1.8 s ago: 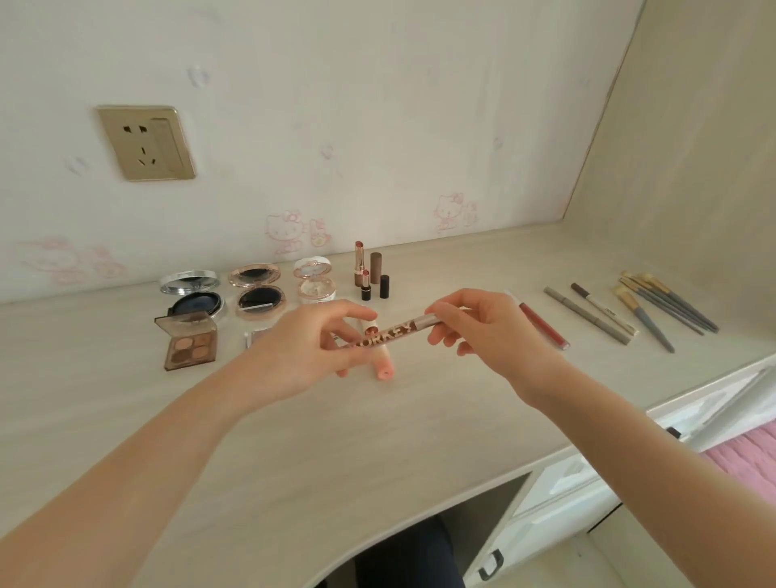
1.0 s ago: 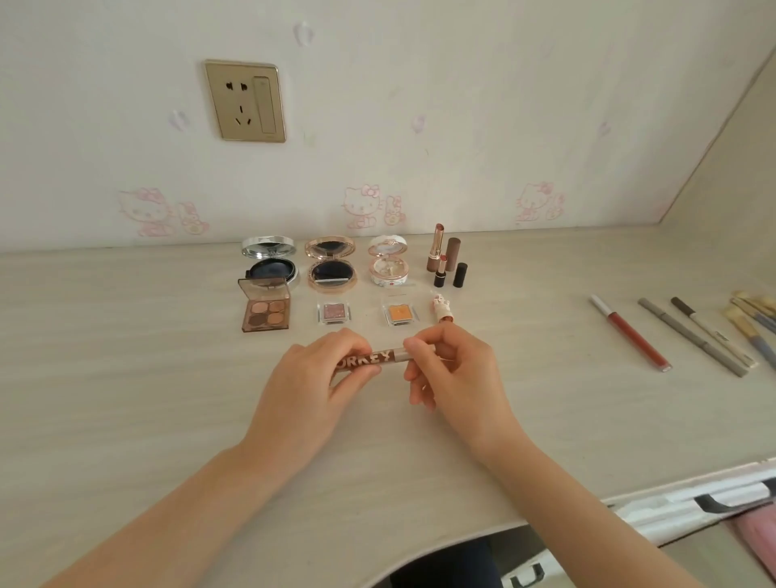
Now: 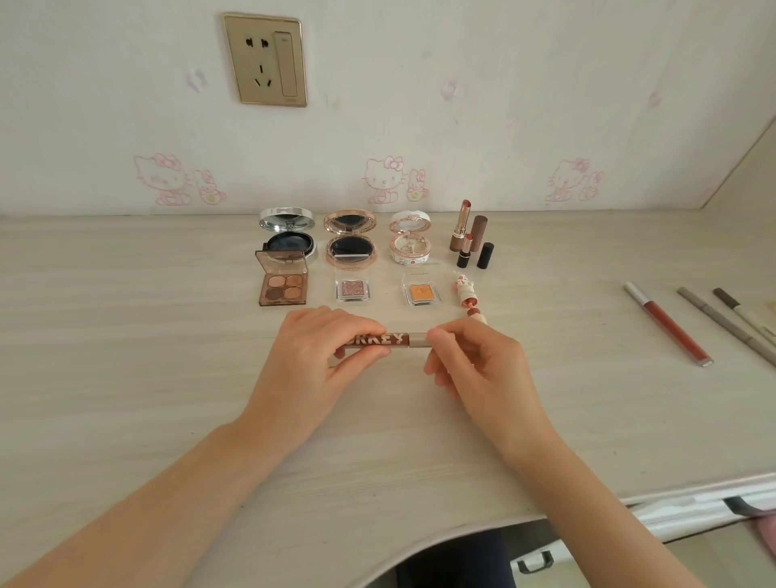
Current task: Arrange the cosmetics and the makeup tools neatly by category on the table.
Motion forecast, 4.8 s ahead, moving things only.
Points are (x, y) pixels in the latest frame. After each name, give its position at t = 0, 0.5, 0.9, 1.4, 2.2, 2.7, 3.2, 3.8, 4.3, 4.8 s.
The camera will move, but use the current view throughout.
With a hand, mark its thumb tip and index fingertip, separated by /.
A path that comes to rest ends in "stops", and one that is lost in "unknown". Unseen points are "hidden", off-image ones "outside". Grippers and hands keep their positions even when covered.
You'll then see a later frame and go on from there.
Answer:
brown lettered lip gloss with rose-gold cap: (393, 339) (396, 343) (395, 341) (393, 342) (389, 337) (392, 333) (439, 339) (544, 343) (517, 327) (504, 335)
left hand: (390, 348)/(385, 335) (392, 351)/(387, 337) (391, 352)/(388, 335) (388, 350)/(385, 335) (386, 347)/(381, 331) (385, 343)/(379, 326) (412, 364)/(436, 335) (567, 409)/(556, 353) (547, 389)/(527, 348) (542, 384)/(517, 350)
right hand: (429, 334)/(424, 345) (428, 344)/(425, 342) (426, 345)/(423, 342) (427, 347)/(428, 333) (430, 345)/(428, 325) (443, 333)/(437, 317) (504, 312)/(498, 290) (548, 275)/(540, 260) (503, 267)/(494, 264) (479, 272)/(476, 269)

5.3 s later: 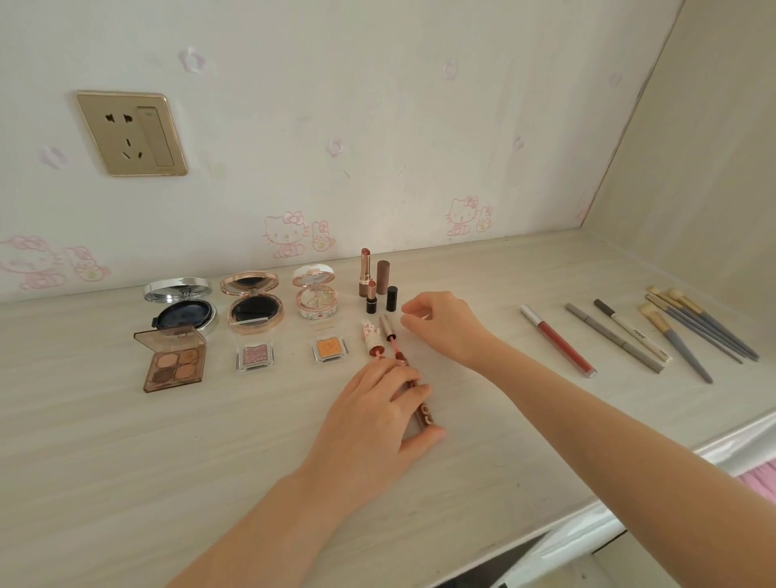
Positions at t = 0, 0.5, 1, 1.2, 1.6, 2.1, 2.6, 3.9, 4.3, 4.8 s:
brown lettered lip gloss with rose-gold cap: (409, 378) (403, 359) stops
red lip gloss with silver cap: (559, 342) (559, 342) (560, 338) (559, 338) (558, 333) (492, 335) (353, 350) (288, 417) stops
left hand: (446, 427)/(429, 393) (485, 415)/(479, 387) (527, 317)/(520, 294) (517, 317)/(520, 299) (522, 303)/(520, 282) (457, 302)/(441, 281) (352, 331)/(364, 333) (302, 422)/(292, 413) (294, 426)/(284, 414) (294, 427)/(284, 416)
right hand: (404, 313)/(403, 306) (542, 347)/(529, 332) (585, 356)/(584, 342) (586, 359)/(581, 352) (585, 357)/(580, 352) (528, 373)/(512, 355) (383, 399)/(381, 384) (337, 397)/(329, 397) (342, 394)/(331, 399) (337, 417)/(327, 409)

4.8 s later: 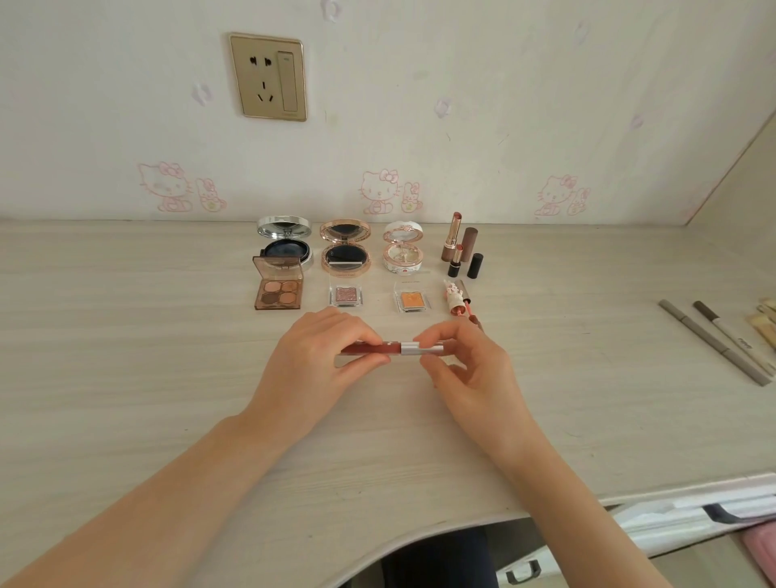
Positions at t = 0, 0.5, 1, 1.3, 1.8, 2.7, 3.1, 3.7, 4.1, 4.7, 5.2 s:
red lip gloss with silver cap: (388, 348) (392, 344) (422, 339) (441, 351) (503, 356) (555, 335) (524, 334) (510, 330) (507, 328) (513, 330) (514, 329)
left hand: (389, 355)/(379, 346) (392, 353)/(380, 343) (379, 356)/(406, 331) (420, 375)/(428, 346) (485, 386)/(495, 362) (579, 395)/(573, 342) (558, 393)/(539, 348) (541, 382)/(519, 343) (537, 378)/(509, 343) (538, 381)/(511, 346) (579, 357)/(564, 345)
right hand: (424, 356)/(420, 346) (435, 351)/(425, 336) (491, 335)/(477, 321) (514, 333)/(501, 317) (553, 327)/(535, 308) (546, 276)/(543, 268) (505, 284)/(499, 276) (487, 279)/(481, 273) (483, 275)/(479, 273) (517, 283)/(504, 278) (627, 338)/(610, 327)

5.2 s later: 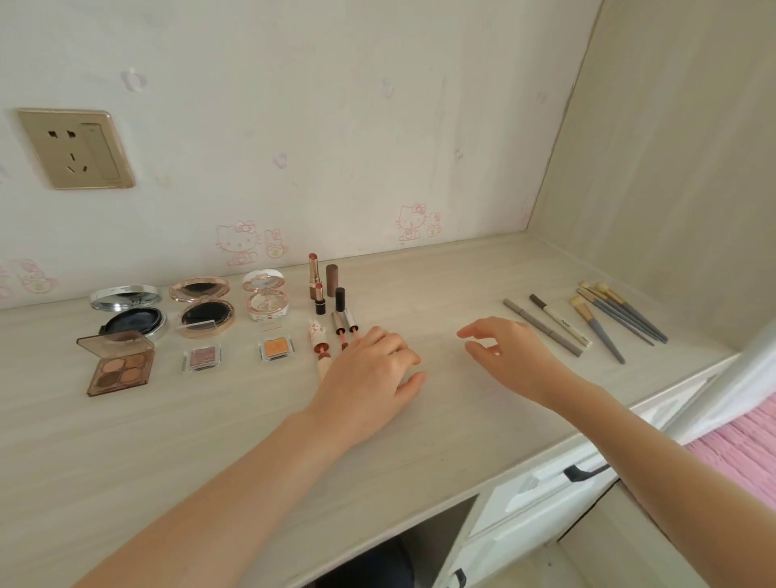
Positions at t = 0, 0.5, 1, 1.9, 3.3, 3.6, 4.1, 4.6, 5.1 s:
gray eyebrow pencil: (542, 327) (542, 327) (543, 325) (492, 315) (173, 366) (202, 373) (205, 410) (207, 409) (208, 392)
gray eyebrow pencil cap: (513, 307) (513, 307) (517, 308) (459, 297) (180, 306) (237, 354) (247, 402) (268, 398) (307, 379)
left hand: (423, 370)/(415, 361) (490, 348)/(498, 348) (510, 314)/(510, 290) (452, 300)/(452, 281) (179, 357)/(183, 345) (206, 383)/(215, 365) (224, 407)/(212, 414) (232, 414)/(216, 416) (207, 388)/(232, 375)
right hand: (469, 342)/(457, 335) (555, 359)/(542, 345) (576, 340)/(571, 332) (537, 340)/(529, 330) (235, 369)/(237, 354) (231, 340)/(233, 345) (237, 400)/(229, 407) (255, 402)/(246, 388) (297, 388)/(285, 380)

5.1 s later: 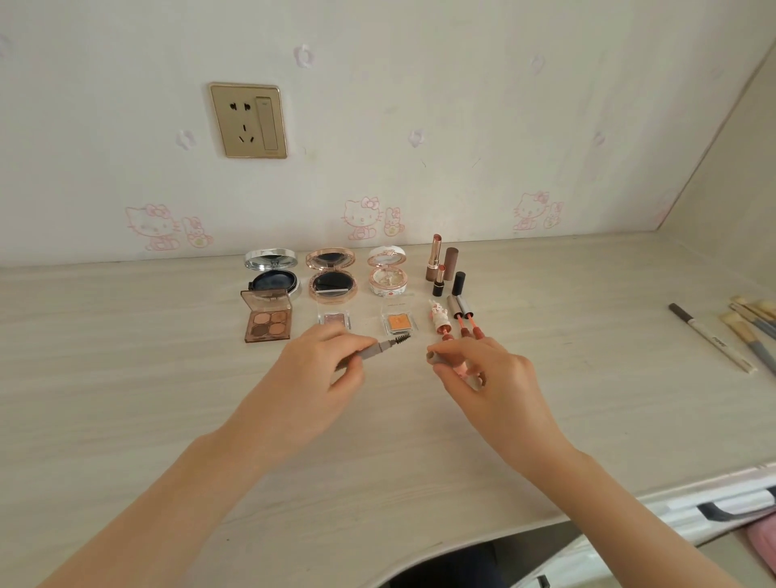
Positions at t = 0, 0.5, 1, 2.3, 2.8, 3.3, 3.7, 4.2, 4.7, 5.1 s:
gray eyebrow pencil: (358, 355) (415, 387) (510, 354) (512, 349) (501, 351) (490, 334) stops
gray eyebrow pencil cap: (440, 358) (482, 348) (543, 337) (524, 345) (509, 348) (505, 344) stops
white eyeliner pen: (714, 339) (714, 339) (714, 339) (714, 339) (714, 339) (714, 339) (714, 339) (710, 335) (709, 332) (661, 322)
dark eyeliner cap: (680, 313) (680, 313) (680, 313) (680, 313) (680, 313) (680, 313) (680, 313) (682, 311) (669, 301) (621, 282)
left hand: (359, 351)/(378, 342) (437, 364)/(433, 361) (530, 332)/(534, 321) (528, 368)/(528, 341) (522, 360)/(513, 339) (564, 337)/(568, 335) (652, 329)/(660, 325) (684, 328)/(676, 293) (673, 312)/(671, 288) (634, 293)/(626, 275)
right hand: (437, 364)/(427, 355) (481, 357)/(476, 338) (543, 336)/(539, 331) (532, 351)/(523, 337) (514, 352)/(507, 341) (608, 350)/(592, 335) (733, 353)/(720, 342) (754, 362)/(738, 358) (746, 364)/(728, 350) (689, 365)/(682, 345)

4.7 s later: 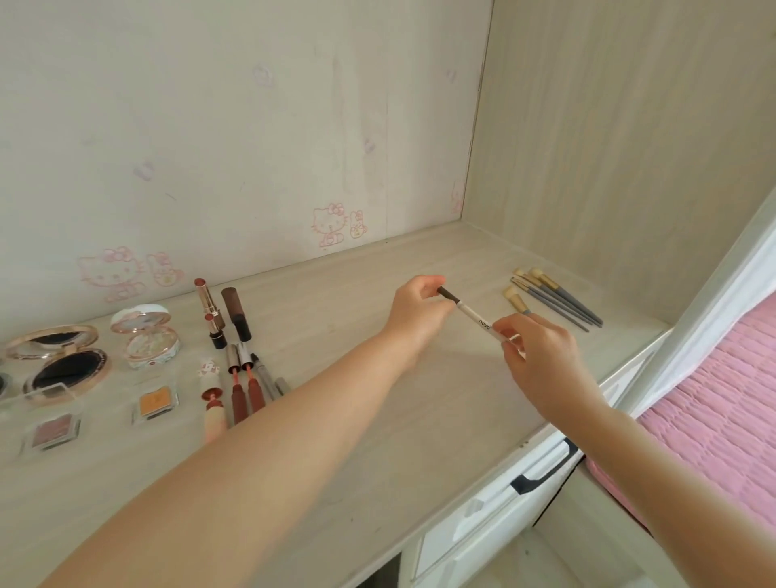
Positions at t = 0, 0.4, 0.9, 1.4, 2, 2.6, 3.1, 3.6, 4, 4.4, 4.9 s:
white eyeliner pen: (478, 318) (408, 332) (216, 370) (28, 456) (18, 519) (8, 525) outside (21, 515) (70, 495) (105, 453) (259, 419)
dark eyeliner cap: (447, 295) (375, 296) (189, 303) (70, 364) (114, 479) (86, 486) (77, 500) (119, 476) (176, 451) (259, 409) (327, 374)
left hand: (448, 306)/(446, 282) (381, 307)/(375, 288) (199, 333)/(209, 316) (61, 427)/(74, 397) (74, 499)/(90, 466) (54, 496)/(17, 538) (59, 501)/outside (58, 503)/(30, 525) (54, 506)/(98, 469) (128, 468)/(123, 428) (275, 406)/(293, 390)
right hand: (509, 340)/(495, 331) (443, 367)/(432, 349) (261, 429)/(242, 417) (122, 484)/(104, 464) (116, 478)/(98, 473) (117, 476)/(94, 467) (131, 478)/(97, 469) (135, 463)/(123, 453) (185, 449)/(176, 434) (260, 421)/(249, 400) (320, 382)/(322, 358)

